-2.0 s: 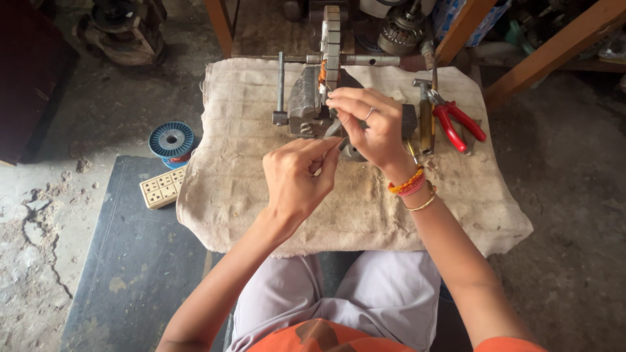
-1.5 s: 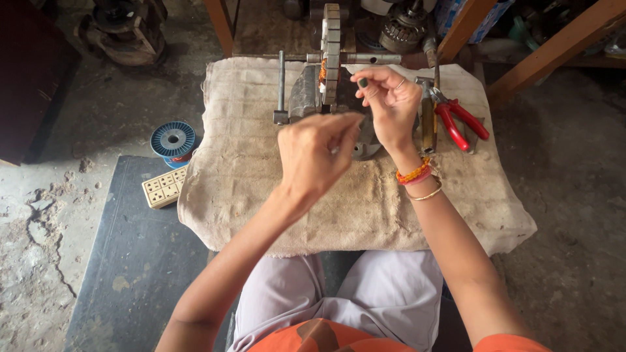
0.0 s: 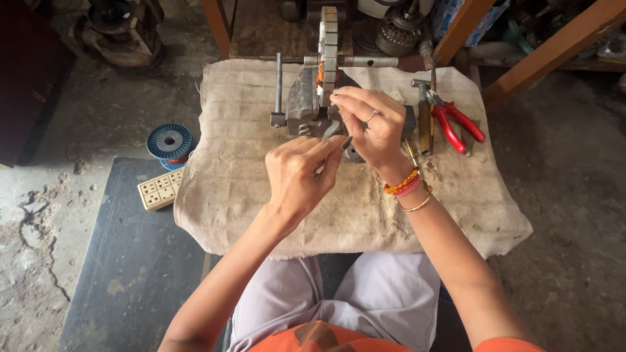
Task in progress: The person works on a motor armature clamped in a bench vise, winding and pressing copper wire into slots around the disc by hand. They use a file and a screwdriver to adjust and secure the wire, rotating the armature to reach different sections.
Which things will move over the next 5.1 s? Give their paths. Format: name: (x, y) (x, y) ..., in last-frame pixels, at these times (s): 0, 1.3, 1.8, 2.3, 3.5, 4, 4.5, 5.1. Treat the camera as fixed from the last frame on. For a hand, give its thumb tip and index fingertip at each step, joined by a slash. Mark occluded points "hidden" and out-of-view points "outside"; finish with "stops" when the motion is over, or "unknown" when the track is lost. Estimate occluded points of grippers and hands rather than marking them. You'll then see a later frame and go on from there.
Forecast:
thin copper wire: (331, 97) (316, 77) (328, 94) (349, 77) (321, 103) (350, 82) (321, 66) (314, 77)
left hand: (339, 146)/(344, 137) (266, 132)/(270, 130) (335, 159)/(339, 151) (331, 103)/(341, 95) (319, 149)/(322, 141) (341, 116)/(350, 108) (302, 61)/(305, 49) (266, 111)/(266, 107)
right hand: (338, 101)/(336, 97) (353, 89)/(344, 78) (337, 104)/(332, 101) (361, 73)/(359, 69) (329, 109)/(323, 104) (362, 83)/(358, 76) (358, 67)/(356, 61) (363, 76)/(360, 68)

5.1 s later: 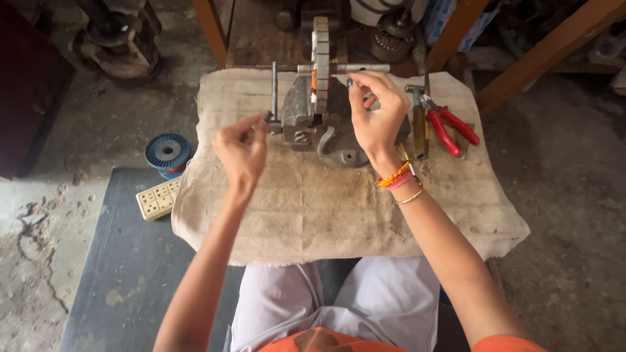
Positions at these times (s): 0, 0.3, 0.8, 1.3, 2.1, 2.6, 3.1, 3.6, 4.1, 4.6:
thin copper wire: (307, 84) (308, 109) (337, 91) (312, 73) (315, 102) (330, 96) (334, 76) (305, 79) (321, 103) (336, 92)
left hand: (261, 119)/(261, 115) (307, 152)/(307, 140) (336, 138)/(340, 127) (299, 66)/(300, 54) (288, 144)/(290, 136) (339, 143)/(344, 133) (306, 79)/(311, 69) (260, 104)/(263, 101) (338, 148)/(340, 141) (343, 140)/(347, 130)
right hand: (355, 82)/(352, 74) (323, 120)/(310, 113) (347, 93)/(344, 89) (351, 72)/(347, 68) (329, 108)/(320, 102) (340, 100)/(335, 95) (353, 76)/(350, 73) (349, 86)/(343, 79) (327, 112)/(325, 106) (350, 95)/(346, 89)

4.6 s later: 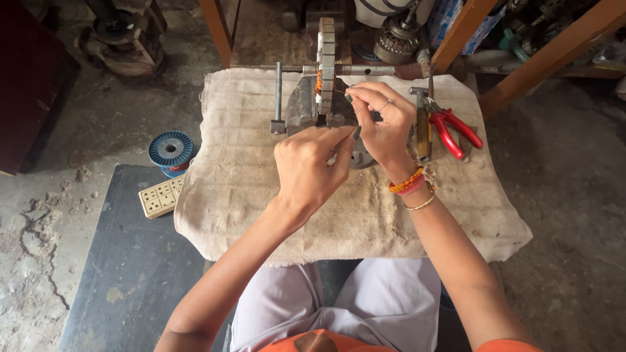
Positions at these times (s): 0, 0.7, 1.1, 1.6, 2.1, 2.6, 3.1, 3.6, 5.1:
thin copper wire: (341, 92) (314, 75) (320, 93) (335, 99) (342, 79) (306, 76) (317, 110) (336, 95) (321, 107)
left hand: (348, 140)/(352, 129) (293, 73)/(296, 64) (282, 137)/(291, 133) (343, 145)/(349, 136) (308, 90)/(317, 89) (276, 91)/(278, 84) (316, 160)/(322, 151) (345, 150)/(349, 139) (324, 158)/(329, 148)
right hand: (355, 95)/(351, 89) (357, 75)/(352, 72) (348, 98)/(339, 90) (345, 98)/(341, 93) (362, 80)/(358, 74) (354, 79)/(349, 74) (319, 115)/(318, 112) (351, 97)/(344, 93) (328, 112)/(325, 107)

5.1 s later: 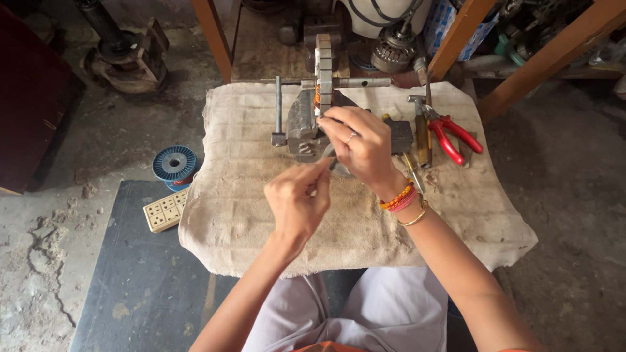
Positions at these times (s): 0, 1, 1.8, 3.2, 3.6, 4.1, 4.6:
thin copper wire: (319, 119) (316, 89) (320, 123) (311, 99) (311, 123) (332, 106) (330, 94)
left hand: (324, 170)/(328, 159) (297, 89)/(301, 78) (330, 176)/(335, 162) (276, 130)/(280, 122) (306, 175)/(315, 168) (314, 117)/(324, 108) (308, 109)/(311, 93)
right hand: (326, 124)/(322, 119) (353, 90)/(351, 85) (329, 127)/(322, 121) (350, 102)/(347, 95) (319, 135)/(309, 128) (347, 113)/(339, 105) (347, 103)/(343, 95)

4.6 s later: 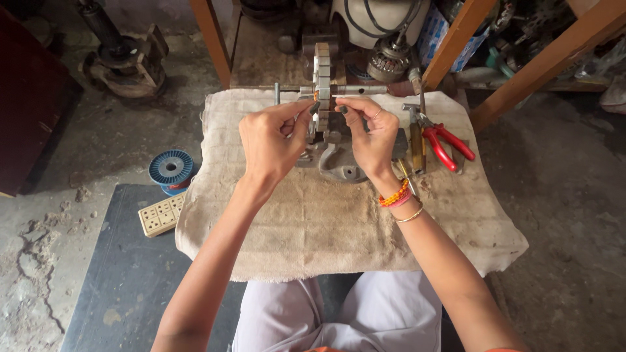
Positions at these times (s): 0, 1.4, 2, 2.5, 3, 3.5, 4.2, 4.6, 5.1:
thin copper wire: (327, 99) (309, 107) (326, 116) (337, 101) (311, 94) (315, 121) (337, 97) (312, 94) (320, 115)
left hand: (306, 113)/(309, 97) (281, 162)/(282, 152) (319, 132)/(325, 121) (316, 107)/(319, 97) (292, 96)/(294, 86) (300, 149)/(308, 145) (319, 116)/(331, 110) (294, 101)/(294, 92) (290, 151)/(300, 149)
right hand: (343, 109)/(340, 100) (319, 129)/(308, 115) (338, 121)/(332, 115) (351, 109)/(348, 106) (349, 97)/(346, 90) (326, 130)/(320, 122) (349, 99)/(348, 93) (349, 96)/(345, 90) (342, 124)/(334, 115)

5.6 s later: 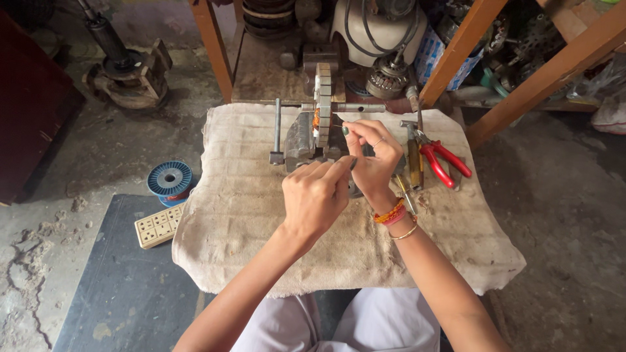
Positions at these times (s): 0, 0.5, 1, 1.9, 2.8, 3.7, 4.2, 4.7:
thin copper wire: (338, 126) (319, 111) (309, 117) (341, 113) (318, 139) (322, 111) (312, 118) (327, 130)
left hand: (342, 170)/(350, 159) (303, 110)/(309, 98) (268, 132)/(269, 128) (310, 134)/(319, 123) (322, 185)/(329, 175) (301, 110)/(311, 101) (272, 145)/(276, 138) (330, 168)/(340, 154)
right hand: (349, 130)/(347, 122) (352, 109)/(350, 104) (343, 119)/(340, 113) (355, 114)/(352, 108) (333, 148)/(321, 139) (351, 111)/(346, 105) (350, 119)/(345, 110) (339, 138)/(332, 131)

